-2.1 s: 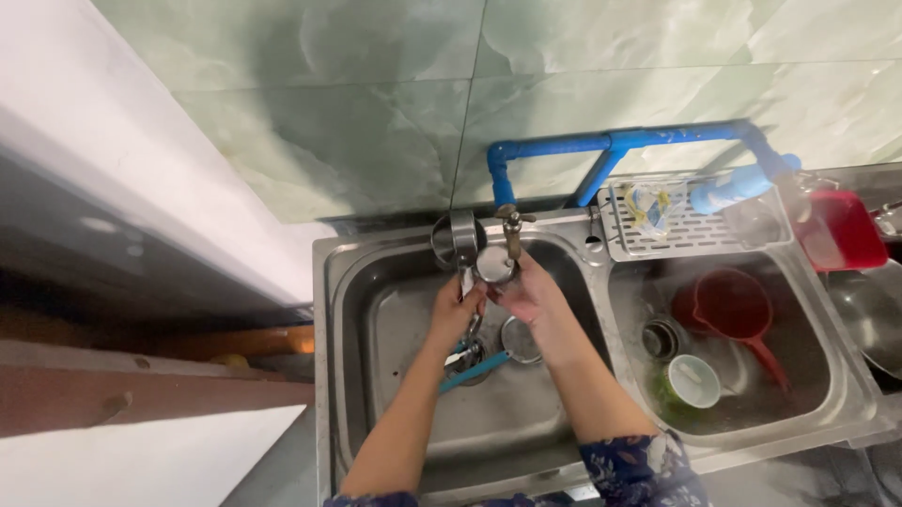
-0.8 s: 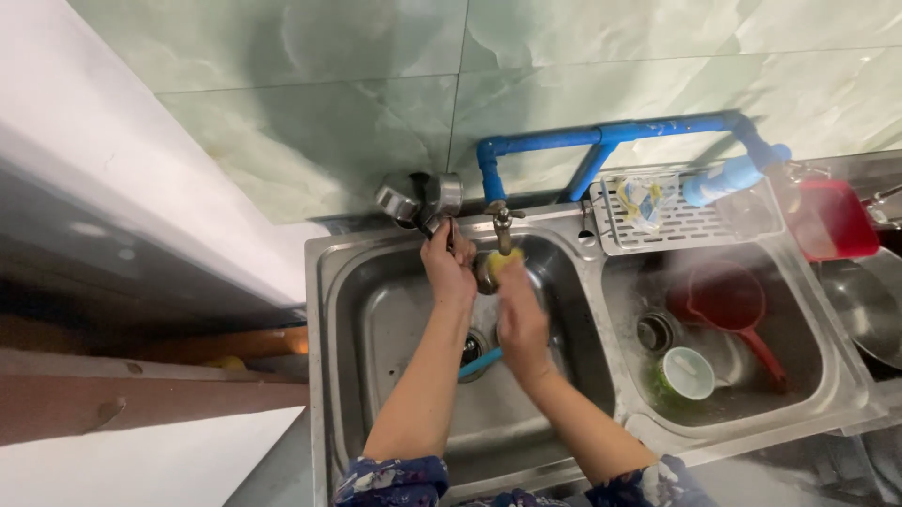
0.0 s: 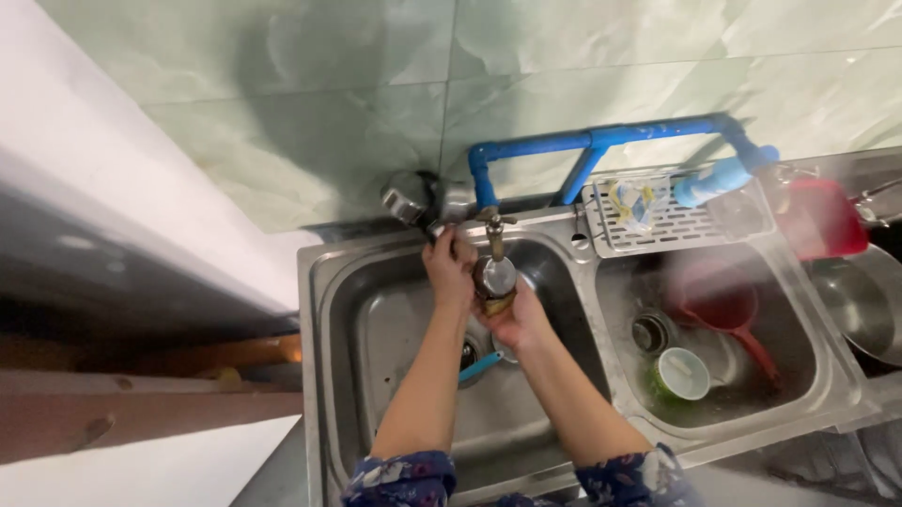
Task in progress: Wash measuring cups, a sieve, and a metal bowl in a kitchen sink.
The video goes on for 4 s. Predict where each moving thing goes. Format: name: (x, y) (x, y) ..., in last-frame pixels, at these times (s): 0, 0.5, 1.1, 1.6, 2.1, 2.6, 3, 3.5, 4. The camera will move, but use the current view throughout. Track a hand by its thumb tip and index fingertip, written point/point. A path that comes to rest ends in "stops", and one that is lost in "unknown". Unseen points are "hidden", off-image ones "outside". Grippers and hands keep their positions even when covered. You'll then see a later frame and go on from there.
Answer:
set of steel measuring cups: (444, 230) (430, 242) (440, 232) (428, 235) (417, 238) (443, 267) (443, 275) (458, 272) (428, 280)
yellow sponge: (496, 303) (489, 310) (481, 283) (475, 262) (496, 276) (505, 237) (488, 261) (523, 255) (470, 247)
left hand: (449, 228)/(452, 243) (424, 234)/(436, 245) (447, 229)/(456, 242) (437, 232)/(448, 240) (420, 237)/(430, 248) (465, 279)/(461, 275) (465, 281)/(469, 278) (481, 291)/(486, 300) (458, 294)/(463, 300)
right hand: (511, 269)/(488, 265) (513, 278)/(489, 268) (506, 254)/(497, 261) (495, 272)/(482, 252) (505, 275)/(495, 266) (503, 234)/(494, 238) (483, 268)/(486, 266) (525, 253)/(510, 256) (461, 256)/(458, 244)

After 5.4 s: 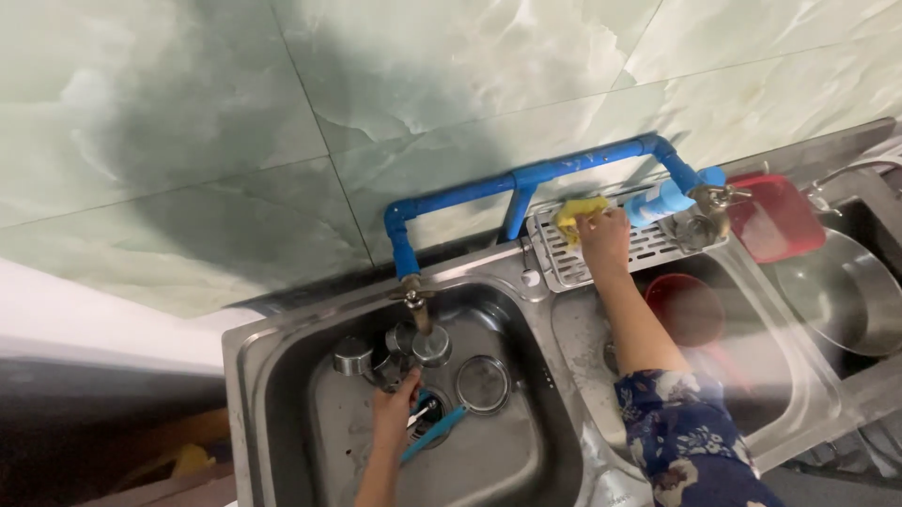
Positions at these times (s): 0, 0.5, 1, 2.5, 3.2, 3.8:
set of steel measuring cups: (393, 355) (391, 345) (399, 337) (381, 335) (396, 346) (372, 351)
yellow sponge: (578, 217) (571, 214) (566, 210) hidden (459, 361) (415, 340)
left hand: (416, 371)/(417, 383) (414, 363)/(417, 375) (419, 356)/(422, 367) (413, 346)/(413, 354) (423, 353)/(426, 358) (420, 358)/(424, 360)
right hand: (579, 219)/(587, 220) (578, 216)/(591, 212) (568, 208)/(583, 205) (456, 300)/(438, 299) (462, 312)/(448, 331) (425, 368)/(407, 341)

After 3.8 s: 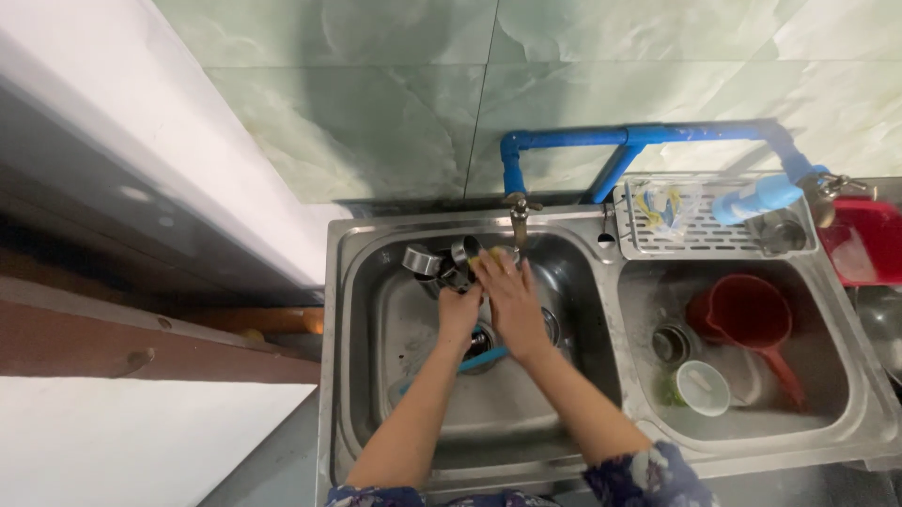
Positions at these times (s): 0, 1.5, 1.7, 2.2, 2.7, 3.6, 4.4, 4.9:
set of steel measuring cups: (445, 265) (450, 297) stops
yellow sponge: (489, 259) (641, 198) (646, 197) (662, 202) (498, 265) (533, 314) (578, 337) (537, 310)
small round metal sieve: (540, 328) (540, 328) (524, 323) (483, 282) (500, 283) (535, 287) (557, 358) (557, 358)
left hand: (481, 283)/(485, 286) (518, 363)/(522, 355) (520, 356)/(525, 349) (457, 274)/(467, 281) (475, 263)/(486, 262) (537, 272)/(540, 273) (484, 359)/(484, 356) (504, 304)/(507, 303)
right hand: (494, 286)/(482, 258) (649, 210)/(665, 194) (643, 211)/(651, 191) (651, 210)/(660, 195) (500, 299)/(489, 276) (537, 313)/(537, 314) (563, 342)/(560, 333) (512, 290)/(505, 280)

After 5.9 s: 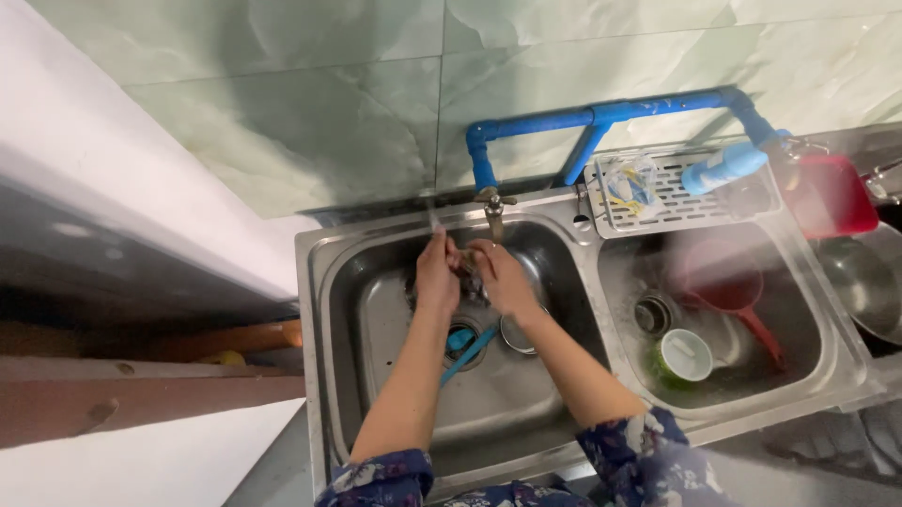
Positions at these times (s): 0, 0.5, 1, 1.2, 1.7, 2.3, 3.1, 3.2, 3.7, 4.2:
yellow sponge: (472, 258) (496, 264) (511, 274) (515, 264) (484, 244) (527, 237) (531, 258) (520, 276) (526, 269) (556, 289)
set of steel measuring spoons: (451, 253) (442, 248) (462, 259) (477, 269) (470, 254) (476, 257) (487, 264) (489, 271) (509, 288) (509, 288)
left hand: (448, 233)/(457, 254) (423, 223)/(436, 253) (449, 243)/(463, 250) (479, 273)/(489, 275) (480, 266)/(486, 279) (475, 266)/(479, 270) (488, 278)/(485, 277) (487, 276)/(487, 269) (478, 329)/(475, 334) (461, 369)/(467, 357)
right hand: (478, 254)/(476, 243) (512, 282)/(503, 254) (518, 252)/(505, 254) (519, 244)/(511, 236) (497, 258)/(499, 238) (520, 242)/(518, 239) (534, 256)/(528, 248) (529, 271)/(523, 263) (531, 251)/(510, 252) (556, 260)/(535, 262)

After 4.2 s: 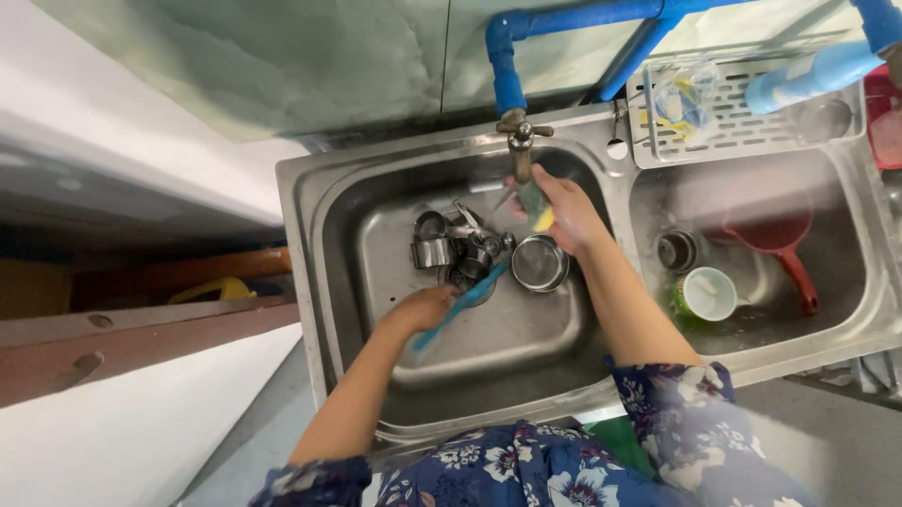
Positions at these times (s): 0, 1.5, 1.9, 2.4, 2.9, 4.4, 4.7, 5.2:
yellow sponge: (536, 206) (436, 200) (467, 218) (464, 196) (444, 187) (566, 85) (577, 76) (593, 48)
blue silicone brush with clear handle: hidden hidden (443, 216) (434, 203) (413, 183) (442, 209) (437, 204) (434, 197)
left hand: (445, 301)/(450, 287) (440, 218)/(436, 198) (445, 216)/(447, 200) (442, 200)/(439, 184) (416, 175)/(422, 163) (431, 201)/(438, 209) (417, 194)/(436, 192) (429, 200)/(433, 196)
right hand: (534, 172)/(510, 177) (445, 195)/(443, 180) (453, 186)/(431, 188) (469, 156)/(443, 180) (446, 188)/(451, 190) (576, 75)/(582, 66) (574, 81)/(588, 64) (596, 40)/(594, 36)

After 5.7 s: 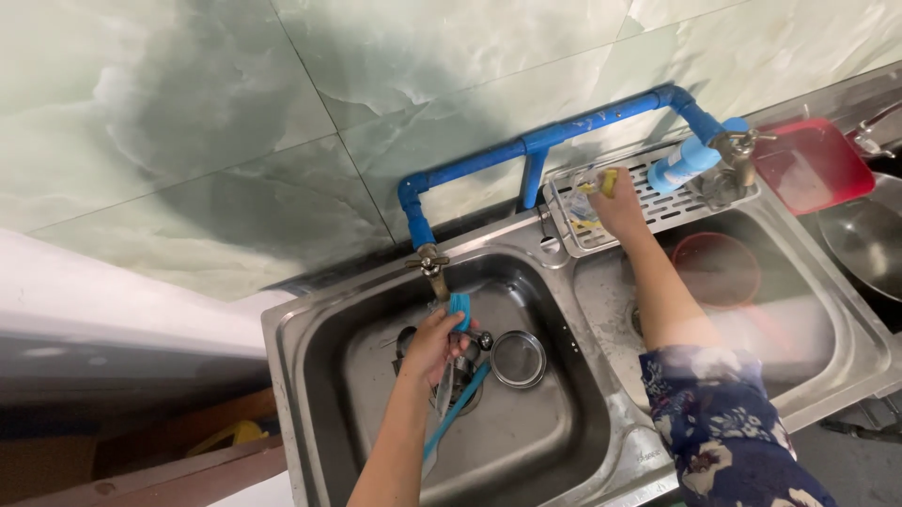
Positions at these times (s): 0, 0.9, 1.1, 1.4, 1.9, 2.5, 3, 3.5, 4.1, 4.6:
yellow sponge: (605, 183) (473, 258) (448, 287) (491, 291) hidden hidden hidden (471, 366) (432, 291) (463, 278)
blue silicone brush with clear handle: (458, 321) (466, 310) (465, 306) (462, 299) (452, 314) (499, 305) (471, 321) hidden hidden (455, 325)
blue-handled spatula: (454, 413) (454, 413) (454, 413) (454, 413) (454, 413) (480, 384) (440, 422) (460, 321) (447, 361) (435, 397)
left hand: (460, 314)/(466, 316) (469, 313)/(477, 299) (465, 312)/(471, 295) (463, 304)/(467, 296) (467, 321)/(458, 298) (499, 288)/(487, 299) (486, 285)/(487, 281) (463, 320)/(464, 326) (443, 329)/(444, 325) (456, 341)/(466, 354)
right hand: (593, 191)/(606, 179) (473, 256)/(468, 261) (459, 281)/(451, 279) (485, 265)/(468, 275) (450, 270)/(464, 287) (472, 409)/(458, 393) (452, 429)/(457, 419) (472, 357)/(468, 351) (438, 303)/(432, 291) (469, 254)/(462, 269)

